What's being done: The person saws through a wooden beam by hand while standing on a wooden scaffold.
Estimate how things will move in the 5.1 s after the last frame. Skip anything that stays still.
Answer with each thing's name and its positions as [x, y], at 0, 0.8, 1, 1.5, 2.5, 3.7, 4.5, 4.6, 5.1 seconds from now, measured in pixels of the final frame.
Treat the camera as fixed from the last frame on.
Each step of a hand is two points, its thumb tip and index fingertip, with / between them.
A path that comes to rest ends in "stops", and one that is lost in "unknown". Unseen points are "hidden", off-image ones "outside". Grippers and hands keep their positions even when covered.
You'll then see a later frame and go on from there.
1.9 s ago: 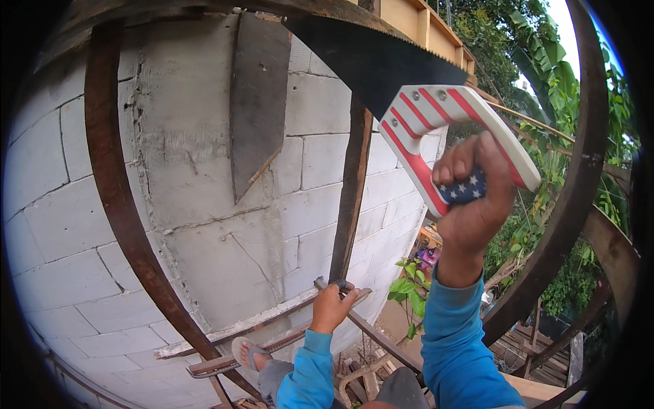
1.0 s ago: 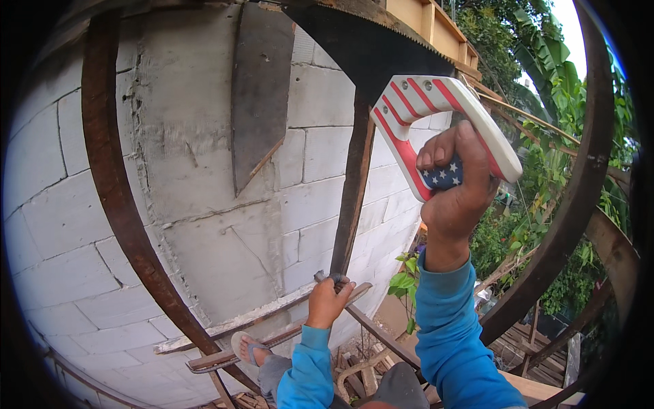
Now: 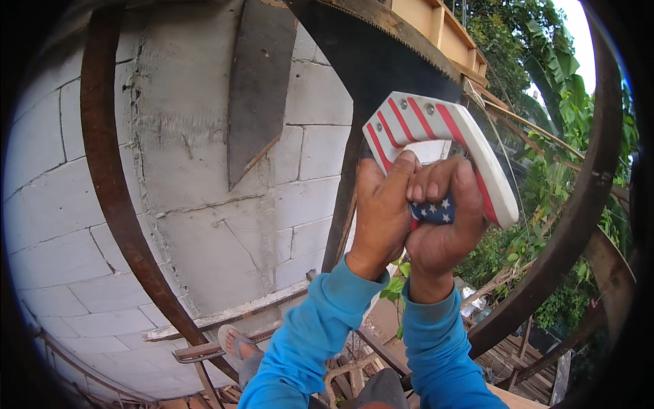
hand saw with stars-and-stripes handle: [396, 97] [389, 84] [419, 121] [424, 125] [412, 126] [422, 108] [429, 95] [381, 48] [401, 75]
left hand: [411, 160]/[421, 157] [406, 142]/[418, 148] [424, 169]/[425, 158] [436, 167]/[438, 170] [414, 170]/[412, 167] [430, 157]/[432, 149] [440, 146]/[444, 140] [407, 107]/[418, 112] [438, 127]/[446, 125]
right hand: [480, 192]/[451, 211] [459, 155]/[440, 154] [497, 197]/[468, 193] [506, 204]/[483, 218] [486, 205]/[460, 226] [507, 189]/[482, 199] [525, 169]/[496, 194] [476, 103]/[453, 122] [517, 136]/[492, 160]

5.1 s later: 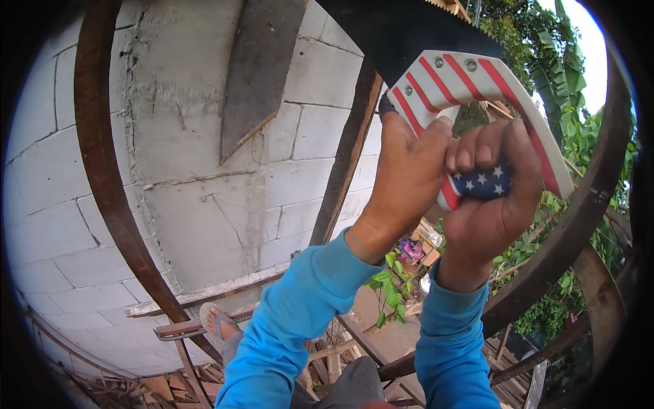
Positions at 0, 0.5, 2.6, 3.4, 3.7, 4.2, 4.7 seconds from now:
hand saw with stars-and-stripes handle: [427, 59] [475, 90] [414, 50] [417, 77] [459, 83] [414, 60] [450, 72]
left hand: [456, 119]/[464, 118] [477, 138]/[478, 144] [427, 108]/[437, 110] [429, 98]/[440, 111] [463, 146]/[473, 164] [434, 84]/[443, 92] [461, 139]/[458, 130]
right hand: [541, 142]/[512, 161] [562, 168]/[535, 143] [511, 114]/[481, 128] [524, 129]/[491, 117] [561, 199]/[528, 207] [501, 72]/[478, 54] [553, 177]/[517, 189]

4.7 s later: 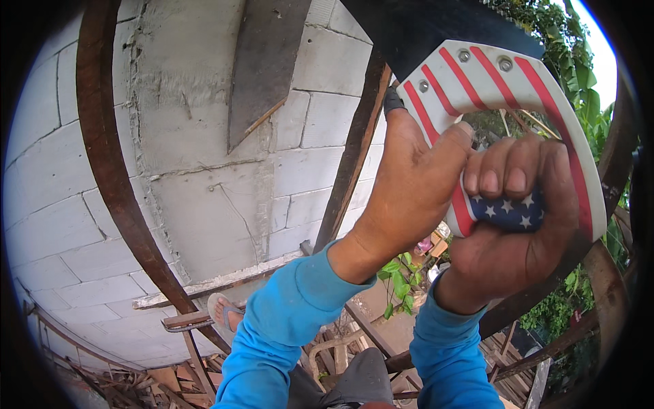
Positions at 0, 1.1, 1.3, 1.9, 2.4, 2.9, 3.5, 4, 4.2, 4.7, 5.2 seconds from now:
hand saw with stars-and-stripes handle: [450, 51] [380, 270] [364, 285] [342, 284] [350, 309] [342, 313] [342, 318] [344, 321] stops
left hand: [462, 122]/[458, 114] [378, 322]/[376, 303] [365, 333]/[362, 329] [351, 322]/[344, 313] [346, 321]/[345, 320] [341, 323]/[339, 322] [344, 327]/[343, 325] [343, 331]/[341, 329] [344, 331]/[343, 330] [349, 337]/[346, 332] [353, 340]/[348, 337]
right hand: [563, 163]/[525, 175] [403, 351]/[395, 350] [382, 349]/[373, 348] [357, 352]/[349, 355] [394, 371]/[394, 376] [383, 379]/[397, 384] [386, 377]/[396, 382] [385, 377]/[395, 384] [383, 377]/[395, 384] [386, 377]/[394, 383] [388, 377]/[400, 380]

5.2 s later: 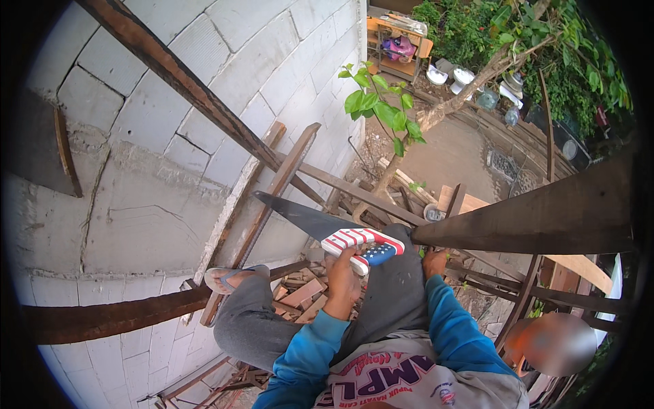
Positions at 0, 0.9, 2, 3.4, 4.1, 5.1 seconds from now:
hand saw with stars-and-stripes handle: [333, 232] [323, 221] [243, 234] [236, 246] [225, 267] [221, 271]
left hand: [354, 249]/[347, 245] [336, 233]/[344, 223] [260, 274]/[259, 244] [271, 291]/[254, 272] [262, 310]/[246, 294] [258, 315]/[244, 301]

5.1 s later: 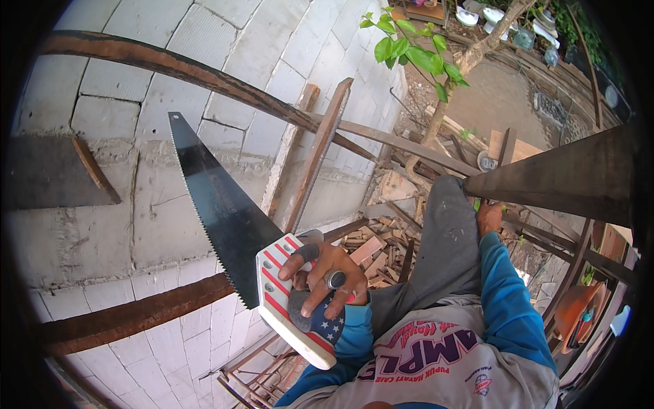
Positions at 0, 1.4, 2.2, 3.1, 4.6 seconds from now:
hand saw with stars-and-stripes handle: [252, 245] [266, 218] [276, 207] [339, 180] [381, 201]
left hand: [294, 286]/[276, 274] [294, 260]/[284, 239] [305, 250]/[297, 227] [341, 211]/[342, 220] [396, 206]/[401, 202]

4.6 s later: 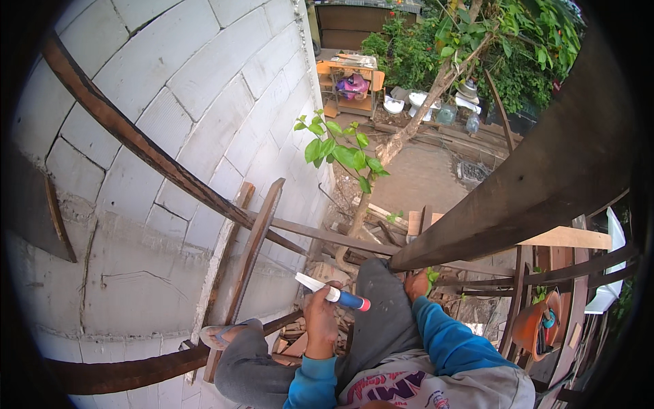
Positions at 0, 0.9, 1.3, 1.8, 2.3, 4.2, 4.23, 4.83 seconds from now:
left hand: [326, 288]/[330, 285] [365, 279]/[352, 286] [358, 293]/[342, 275] [364, 330]/[358, 327] [365, 330]/[361, 324] [376, 323]/[363, 317] stops
right hand: [408, 271]/[424, 267] [365, 309]/[363, 285] [367, 286]/[352, 285] [346, 314]/[353, 306] [344, 323]/[339, 307] [345, 318]/[337, 303] [345, 318]/[338, 304] [348, 318]/[341, 310]

